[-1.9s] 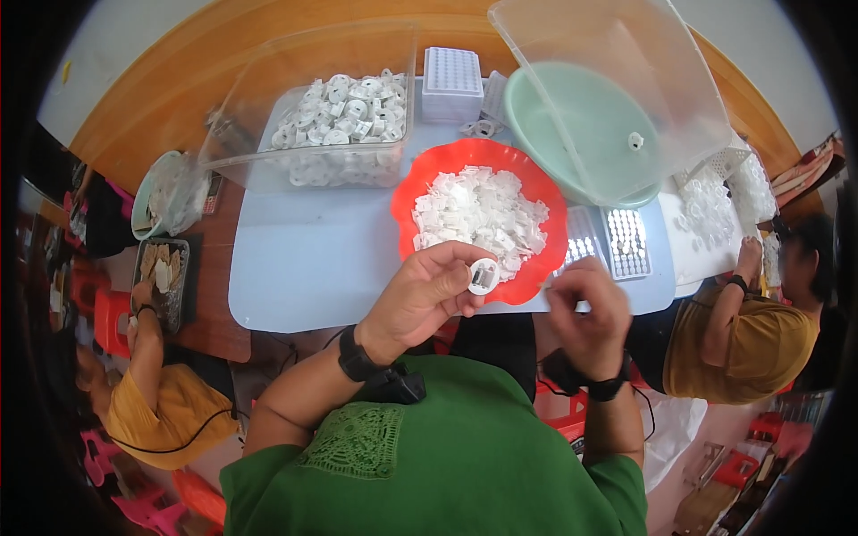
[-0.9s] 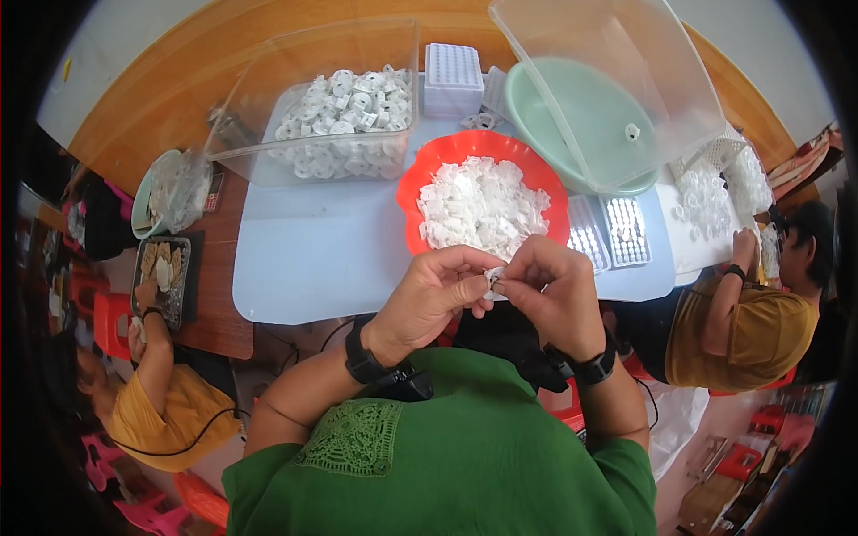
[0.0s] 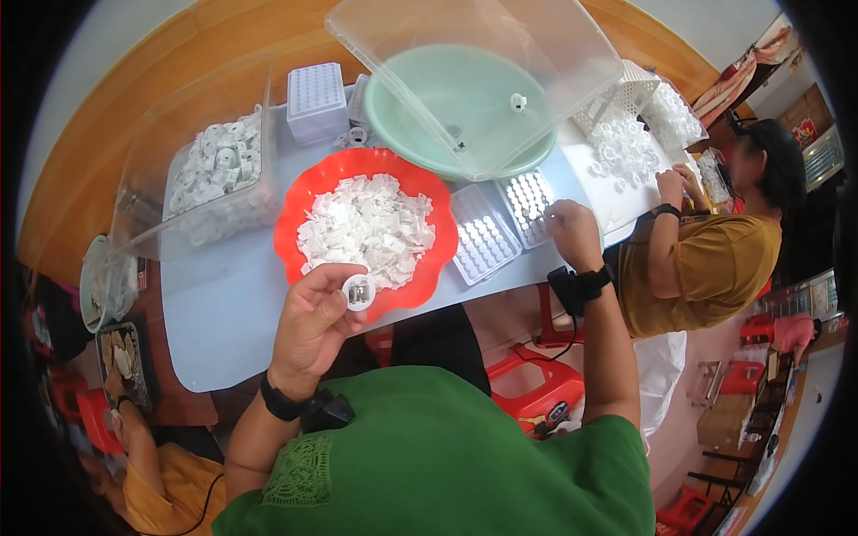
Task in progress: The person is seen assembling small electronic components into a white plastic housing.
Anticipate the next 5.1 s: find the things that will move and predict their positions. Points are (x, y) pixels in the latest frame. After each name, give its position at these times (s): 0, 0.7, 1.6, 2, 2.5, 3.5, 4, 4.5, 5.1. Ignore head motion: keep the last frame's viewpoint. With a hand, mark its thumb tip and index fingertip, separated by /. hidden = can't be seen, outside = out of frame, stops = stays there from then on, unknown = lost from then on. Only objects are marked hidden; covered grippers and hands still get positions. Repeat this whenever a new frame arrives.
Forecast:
round white plastic housing: (358, 292) (368, 288) (374, 315) (377, 314) (377, 316) (381, 315) (382, 312) (379, 307) (380, 316)
left hand: (340, 293)/(359, 270) (349, 285)/(366, 265) (367, 328)/(375, 304) (375, 325)/(383, 306) (373, 324)/(381, 304) (373, 320)/(383, 305) (373, 313)/(386, 298) (364, 305)/(379, 293) (377, 327)/(383, 294)
right hand: (552, 217)/(550, 215) (557, 223)/(558, 220) (393, 330)/(386, 320) (396, 325)/(398, 321) (391, 320)/(398, 315) (387, 316)/(389, 309) (390, 306)/(392, 306) (384, 308)/(389, 305) (396, 330)/(389, 319)

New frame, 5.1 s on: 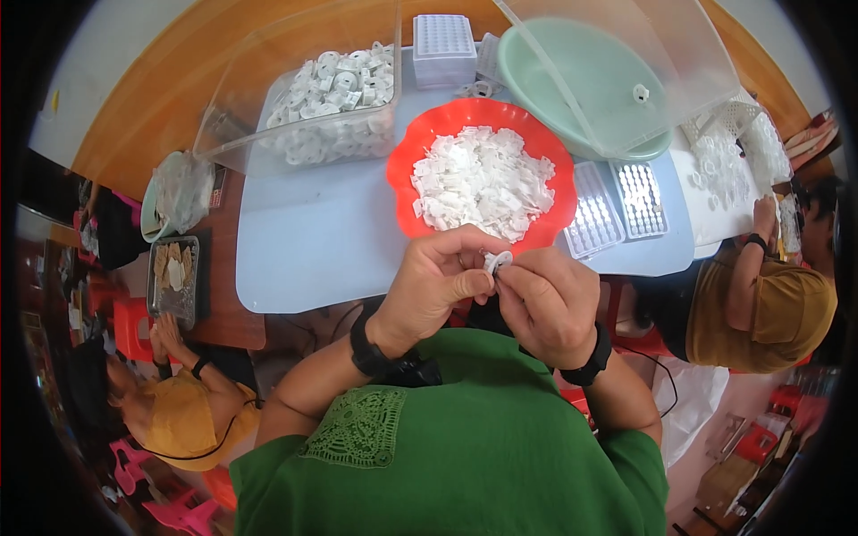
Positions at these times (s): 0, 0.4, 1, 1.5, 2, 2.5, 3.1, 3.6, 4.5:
round white plastic housing: (497, 265) (500, 279) (495, 272) (459, 250) (429, 229) (435, 229) (468, 238) (473, 258) (480, 250)
small white plastic cover: hidden hidden hidden hidden hidden hidden (513, 234) (480, 254) (481, 250)
left hand: (492, 275)/(502, 245) (503, 305)/(507, 268) (503, 296)/(510, 269) (456, 255)/(469, 232) (409, 230)/(432, 206) (418, 236)/(443, 211) (450, 243)/(475, 218) (458, 268)/(476, 235) (467, 256)/(486, 229)
right hand: (508, 284)/(511, 269) (512, 297)/(512, 286) (512, 286)/(513, 280) (529, 254)/(527, 243) (529, 222)/(519, 219) (533, 200)/(533, 202) (521, 232)/(515, 219) (494, 261)/(486, 250) (493, 252)/(498, 235)

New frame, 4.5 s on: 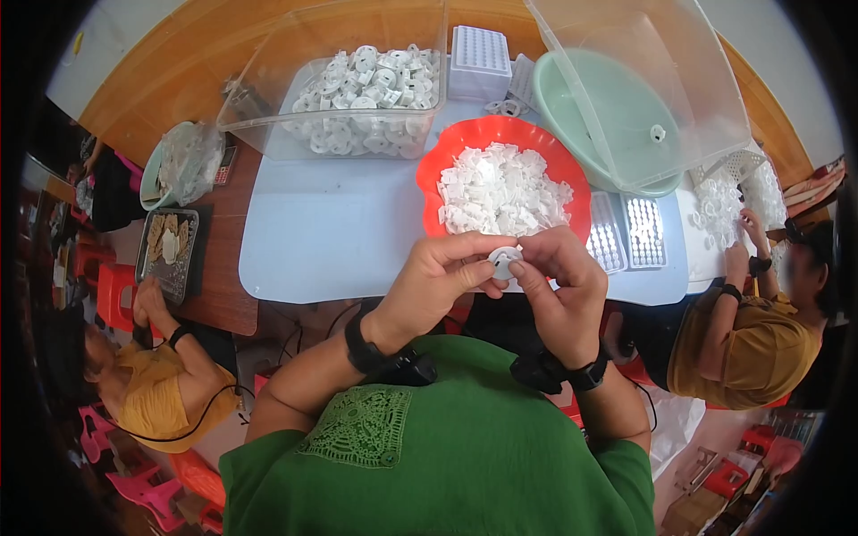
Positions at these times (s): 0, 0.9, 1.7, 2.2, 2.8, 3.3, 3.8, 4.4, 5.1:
round white plastic housing: (657, 133) (657, 133) (657, 133) (652, 138) (660, 95) (554, 242) (505, 268) (512, 268) (483, 253)
left hand: (492, 267)/(510, 244) (480, 237)/(508, 223) (409, 122)/(425, 97) (430, 211)/(440, 196) (428, 213)/(440, 199) (506, 256)/(523, 218) (499, 270)/(519, 248) (506, 267)/(529, 255) (481, 256)/(497, 237)
right hand: (516, 266)/(524, 251) (527, 248)/(524, 243) (669, 208)/(667, 208) (658, 142)/(659, 133) (673, 93)/(676, 95) (568, 262)/(582, 242) (516, 282)/(529, 269) (527, 281)/(535, 267) (646, 247)/(645, 247)

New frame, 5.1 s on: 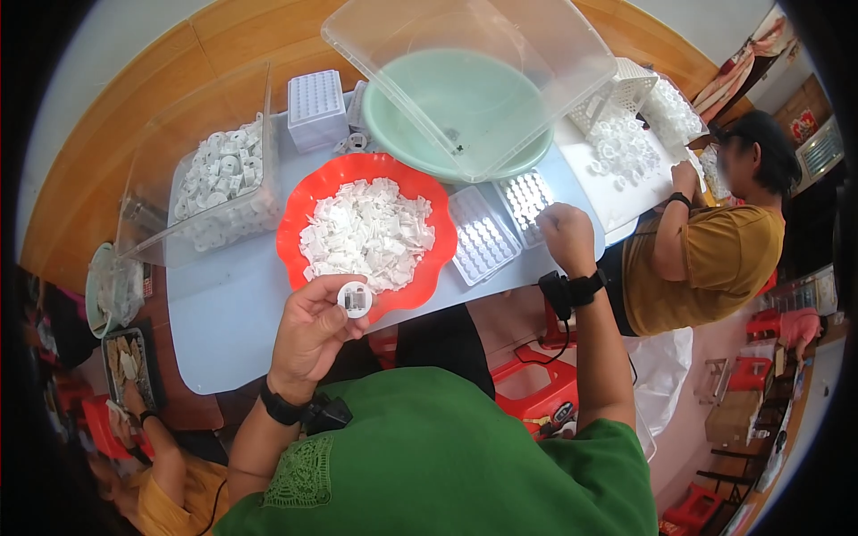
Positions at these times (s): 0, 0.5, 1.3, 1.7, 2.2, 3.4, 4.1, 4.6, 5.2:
round white plastic housing: (354, 299) (366, 298) (375, 308) (364, 313) (380, 318) (360, 292) (353, 308) (346, 316) (357, 322)
silver button battery: hidden hidden (385, 308) (387, 312) (390, 316) (366, 294) hidden hidden hidden
left hand: (340, 308)/(357, 281) (356, 307)/(373, 280) (375, 315)/(385, 286) (377, 325)/(384, 297) (385, 323)/(396, 302) (354, 299)/(369, 269) (356, 319)/(361, 288) (363, 326)/(364, 302) (372, 330)/(375, 307)
right hand: (542, 220)/(544, 219) (540, 220)/(544, 220) (399, 306)/(404, 304) (389, 320)/(391, 316) (396, 312)/(406, 300) (565, 209)/(565, 209) (380, 306)/(376, 300) (377, 316)/(369, 309) (382, 323)/(386, 317)

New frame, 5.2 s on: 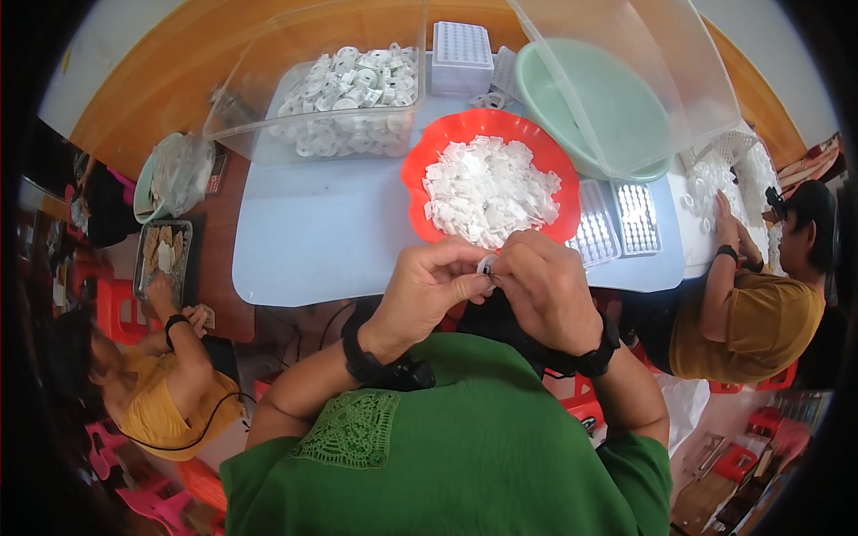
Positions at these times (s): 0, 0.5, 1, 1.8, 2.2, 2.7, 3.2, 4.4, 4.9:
round white plastic housing: (487, 267) (491, 264) (495, 266) (491, 264) (492, 266) (496, 266) (506, 286) stops
left hand: (488, 281)/(497, 260) (486, 275)/(497, 251) (490, 282)/(501, 256) (483, 269)/(495, 250) (486, 273)/(496, 249) (492, 284)/(495, 238) (508, 311)/(513, 282) stops
right hand: (502, 276)/(511, 271) (505, 271)/(513, 263) (508, 275)/(520, 264) (504, 264)/(504, 264) (497, 268)/(501, 265) (502, 281)/(510, 268) (514, 301)/(513, 291) (512, 305)/(512, 300) (513, 301)/(515, 299)

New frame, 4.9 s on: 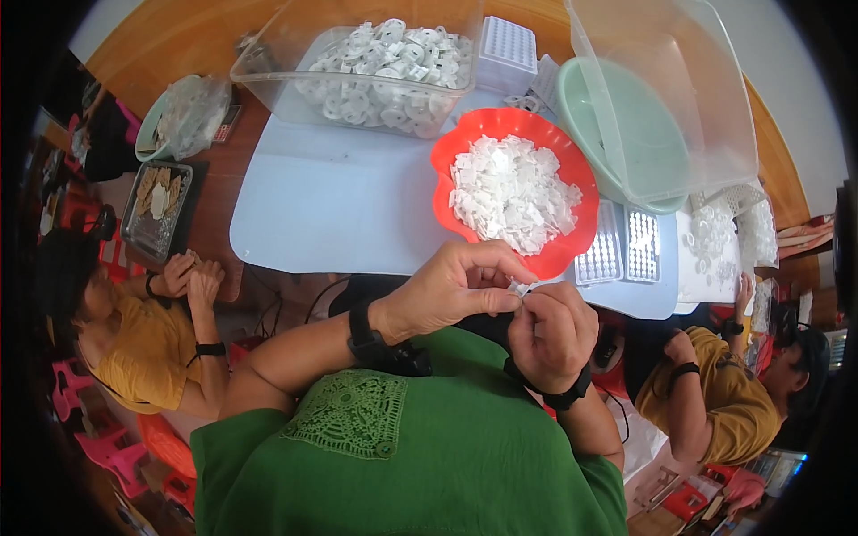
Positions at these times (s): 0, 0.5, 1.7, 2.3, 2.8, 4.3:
round white plastic housing: (523, 288) (480, 229) (465, 219) (510, 237) (517, 238) (518, 253)
small white plastic cover: hidden hidden hidden (543, 225) (532, 243) (518, 251)
left hand: (518, 308)/(533, 283) (465, 225)/(486, 210) (442, 211)/(468, 204) (489, 227)/(516, 223) (496, 226)/(522, 223) (510, 256)/(529, 240)
right hand: (524, 303)/(530, 301) (574, 247)/(579, 241) (558, 204)/(555, 201) (554, 228)/(553, 217) (544, 255)/(536, 237) (524, 258)/(535, 253)

